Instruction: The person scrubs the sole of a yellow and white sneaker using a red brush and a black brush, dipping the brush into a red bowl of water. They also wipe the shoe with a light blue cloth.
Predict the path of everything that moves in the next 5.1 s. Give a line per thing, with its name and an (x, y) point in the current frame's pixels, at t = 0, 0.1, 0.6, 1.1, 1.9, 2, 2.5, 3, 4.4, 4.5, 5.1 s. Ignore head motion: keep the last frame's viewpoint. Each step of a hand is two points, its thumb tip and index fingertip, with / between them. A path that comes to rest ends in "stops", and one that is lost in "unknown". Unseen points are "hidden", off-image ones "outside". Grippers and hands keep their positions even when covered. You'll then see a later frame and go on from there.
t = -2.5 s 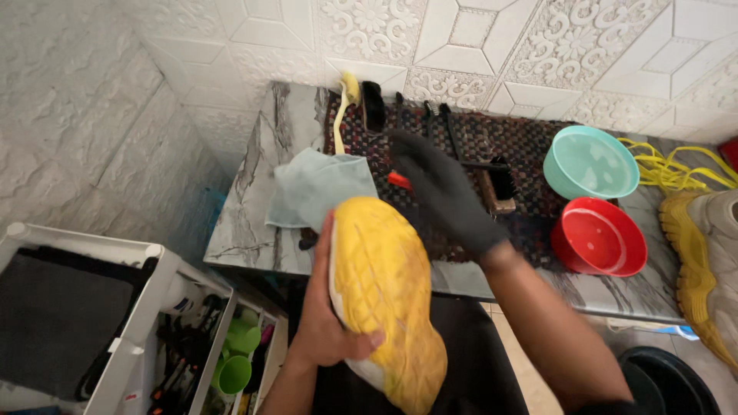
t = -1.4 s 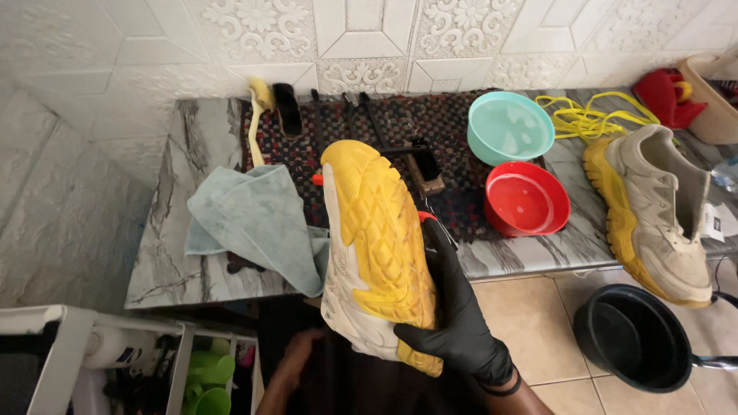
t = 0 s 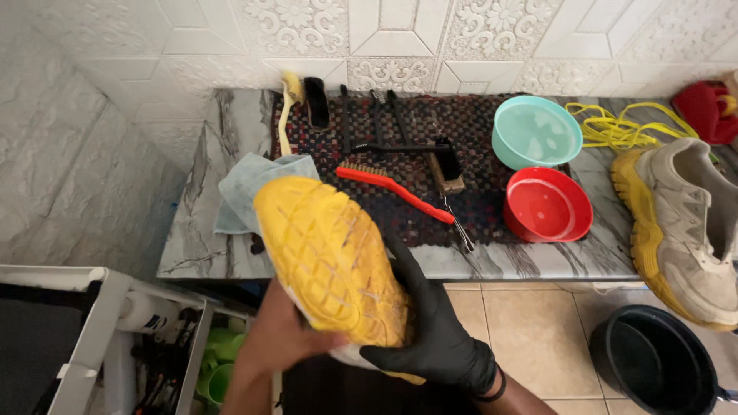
yellow and white sneaker: (337, 274) (344, 268) (339, 264) (340, 263) (344, 261) (345, 260) (363, 254) (372, 257) (373, 256) (376, 256) (373, 262)
red long-handled brush: (394, 188) (394, 188) (394, 188) (394, 188) (388, 184) (388, 184) (562, 131) (556, 140) (596, 216) (596, 217) (453, 182)
thin black brush: (401, 148) (401, 148) (401, 148) (375, 136) (357, 130) stops
left hand: (341, 348)/(308, 250) (348, 314)/(331, 243) (312, 271)/(315, 230) (317, 274)/(311, 228) (316, 269)/(322, 227) (316, 271)/(319, 232) (338, 262)/(344, 214) (349, 261)/(353, 217) (354, 263)/(356, 212) (356, 265)/(356, 217) (367, 261)/(353, 182)
right hand: (364, 355)/(396, 241) (367, 344)/(397, 235) (400, 171)/(397, 151) (392, 158)/(392, 150) (402, 206)/(418, 201) (405, 210)/(415, 209) (576, 168)/(590, 152) (576, 173)/(583, 155) (612, 249)/(617, 228) (616, 252)/(620, 230) (463, 181)/(462, 181)

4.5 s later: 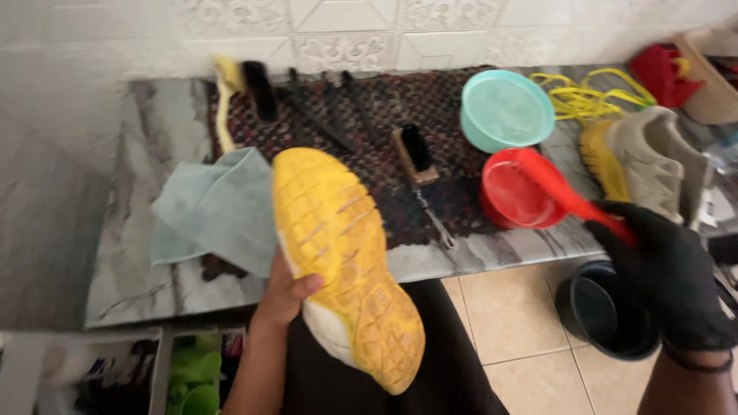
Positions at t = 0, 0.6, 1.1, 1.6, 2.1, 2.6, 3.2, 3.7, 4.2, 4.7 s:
yellow and white sneaker: (345, 267) (342, 284) (344, 286) (345, 288) (348, 290) (352, 284) stops
red long-handled brush: (573, 201) (425, 183) (347, 165) (339, 167) (352, 170) (351, 156) (349, 148) (373, 161) (368, 151) (382, 149)
left hand: (324, 284)/(318, 224) (335, 288)/(308, 189) (343, 277)/(314, 187) (353, 275)/(317, 185) (347, 256)/(319, 183) (346, 252)/(321, 185) (347, 250)/(322, 185) (350, 253)/(325, 186) (351, 249)/(324, 185) (358, 249)/(331, 184)
right hand: (594, 235)/(596, 211) (435, 179)/(434, 177) (318, 138)/(354, 125) (322, 156)/(344, 148) (334, 174)/(349, 148) (334, 138)/(356, 121) (325, 138)/(356, 132) (343, 168)/(373, 157) (339, 161)/(362, 150) (350, 122)/(384, 109)

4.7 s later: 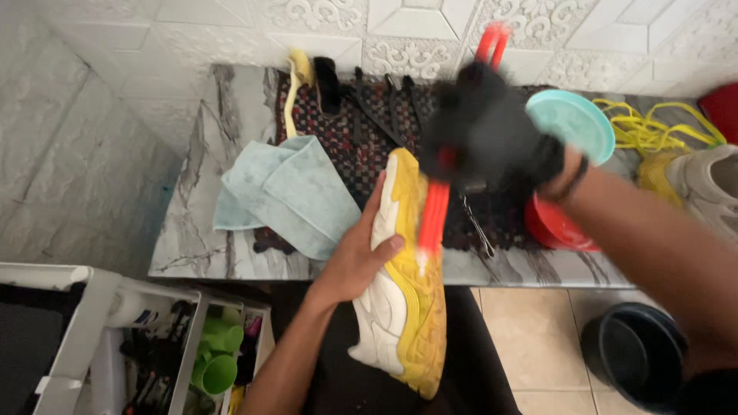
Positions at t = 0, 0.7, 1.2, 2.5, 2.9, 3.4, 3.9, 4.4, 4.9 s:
red long-handled brush: (451, 150) (457, 131) (451, 160) (445, 190) (461, 159) (442, 194) (462, 149) (445, 199) (486, 149)
left hand: (411, 242)/(390, 178) (401, 242)/(383, 180) (409, 269)/(384, 181) (388, 277)/(372, 188) (389, 271)/(383, 189) (391, 275)/(380, 187) (390, 273)/(378, 188) (383, 281)/(374, 190) (375, 287)/(362, 194)
right hand: (421, 121)/(457, 112) (430, 152)/(444, 149) (418, 161)/(454, 166) (412, 193)/(441, 198) (434, 164)/(450, 167) (416, 190)/(439, 197) (432, 154)/(452, 159) (423, 194)/(445, 196) (446, 161)/(468, 168)

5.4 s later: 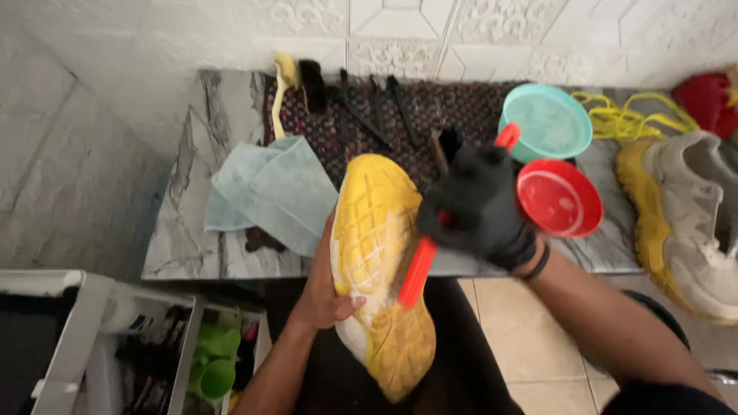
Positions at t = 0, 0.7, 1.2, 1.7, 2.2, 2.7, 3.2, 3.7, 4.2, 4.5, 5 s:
yellow and white sneaker: (382, 277) (388, 305) (390, 303) (400, 304) (394, 309) (401, 310) (389, 295) (394, 290) (385, 266) (389, 255) (392, 256)
red long-handled brush: (449, 217) (453, 236) (481, 208) (466, 231) (483, 154) (473, 134) (453, 206) (477, 150) (588, 94) (576, 133) (575, 134)
left hand: (359, 308)/(338, 200) (381, 375)/(338, 246) (384, 359)/(337, 240) (380, 355)/(343, 237) (358, 353)/(358, 238) (367, 339)/(369, 234) (363, 321)/(362, 224) (362, 309)/(362, 218) (352, 270)/(344, 205) (358, 251)/(355, 190) (365, 255)/(360, 190)
right hand: (434, 201)/(445, 208) (466, 201)/(475, 228) (494, 182)/(499, 219) (495, 194)/(490, 217) (451, 136)/(484, 151) (438, 150)/(468, 141) (413, 194)/(446, 197) (431, 157)/(478, 168) (601, 106)/(601, 97) (583, 160)/(586, 140) (591, 156)/(585, 136)

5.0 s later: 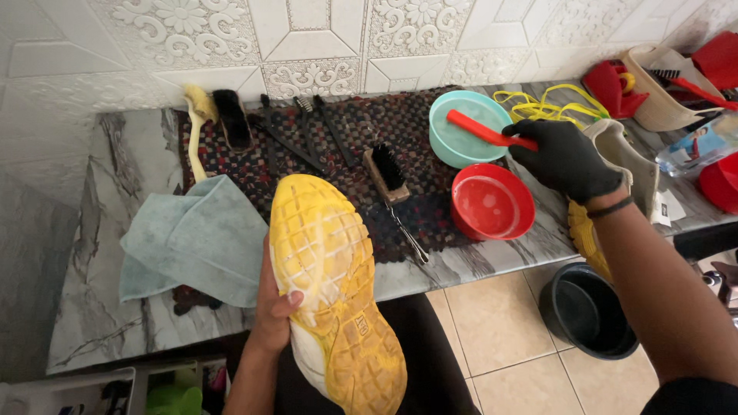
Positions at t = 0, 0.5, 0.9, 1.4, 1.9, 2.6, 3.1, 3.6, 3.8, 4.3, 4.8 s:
yellow and white sneaker: (334, 295) (337, 298) (336, 299) (331, 302) (316, 308) (324, 313) (323, 314) (326, 310) (321, 305) (328, 301) (334, 310)
red long-handled brush: (498, 137) (531, 179) (519, 208) (527, 209) (503, 185) (383, 186) (385, 228) (405, 187) (376, 240) (408, 184) (397, 199)
left hand: (302, 302)/(292, 228) (305, 306)/(290, 228) (305, 309)/(286, 231) (295, 312)/(294, 242) (258, 290)/(299, 255) (286, 303)/(297, 246) (276, 305)/(298, 251) (285, 309)/(296, 242) (289, 309)/(286, 230) (295, 298)/(291, 227) (307, 305)/(300, 226)
right hand: (516, 156)/(508, 138) (554, 206)/(541, 180) (541, 231)/(536, 218) (549, 231)/(545, 205) (518, 203)/(512, 182) (364, 160)/(393, 164) (351, 255)/(379, 256) (376, 191)/(396, 199) (366, 232)/(374, 232) (384, 188)/(397, 194) (378, 198)/(393, 198)

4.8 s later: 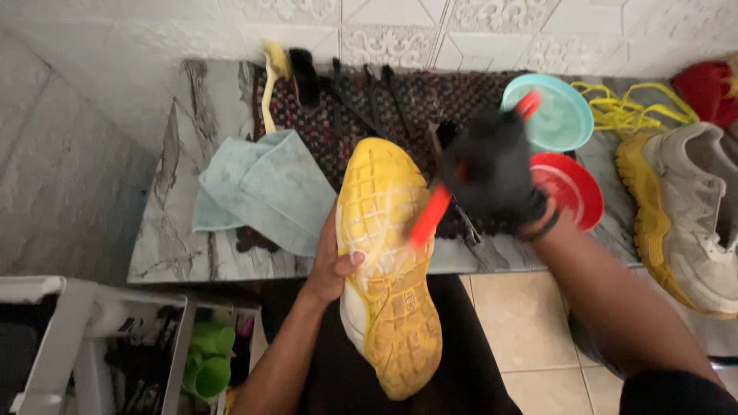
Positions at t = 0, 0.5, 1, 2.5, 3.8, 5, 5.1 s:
yellow and white sneaker: (389, 270) (387, 267) (391, 262) (395, 272) (406, 273) (403, 270) (400, 268)
red long-handled brush: (466, 172) (435, 209) (460, 164) (453, 194) (469, 229) (463, 218) (445, 238)
left hand: (366, 259)/(364, 186) (369, 251)/(364, 182) (389, 240)/(381, 177) (402, 239)/(388, 192) (400, 232)/(380, 192) (407, 241)/(387, 188) (408, 244)/(386, 188)
right hand: (446, 168)/(462, 170) (457, 138)/(473, 151) (433, 175)/(443, 181) (423, 201)/(438, 198) (450, 219)/(446, 198) (438, 207)/(458, 218) (423, 228)/(444, 235)

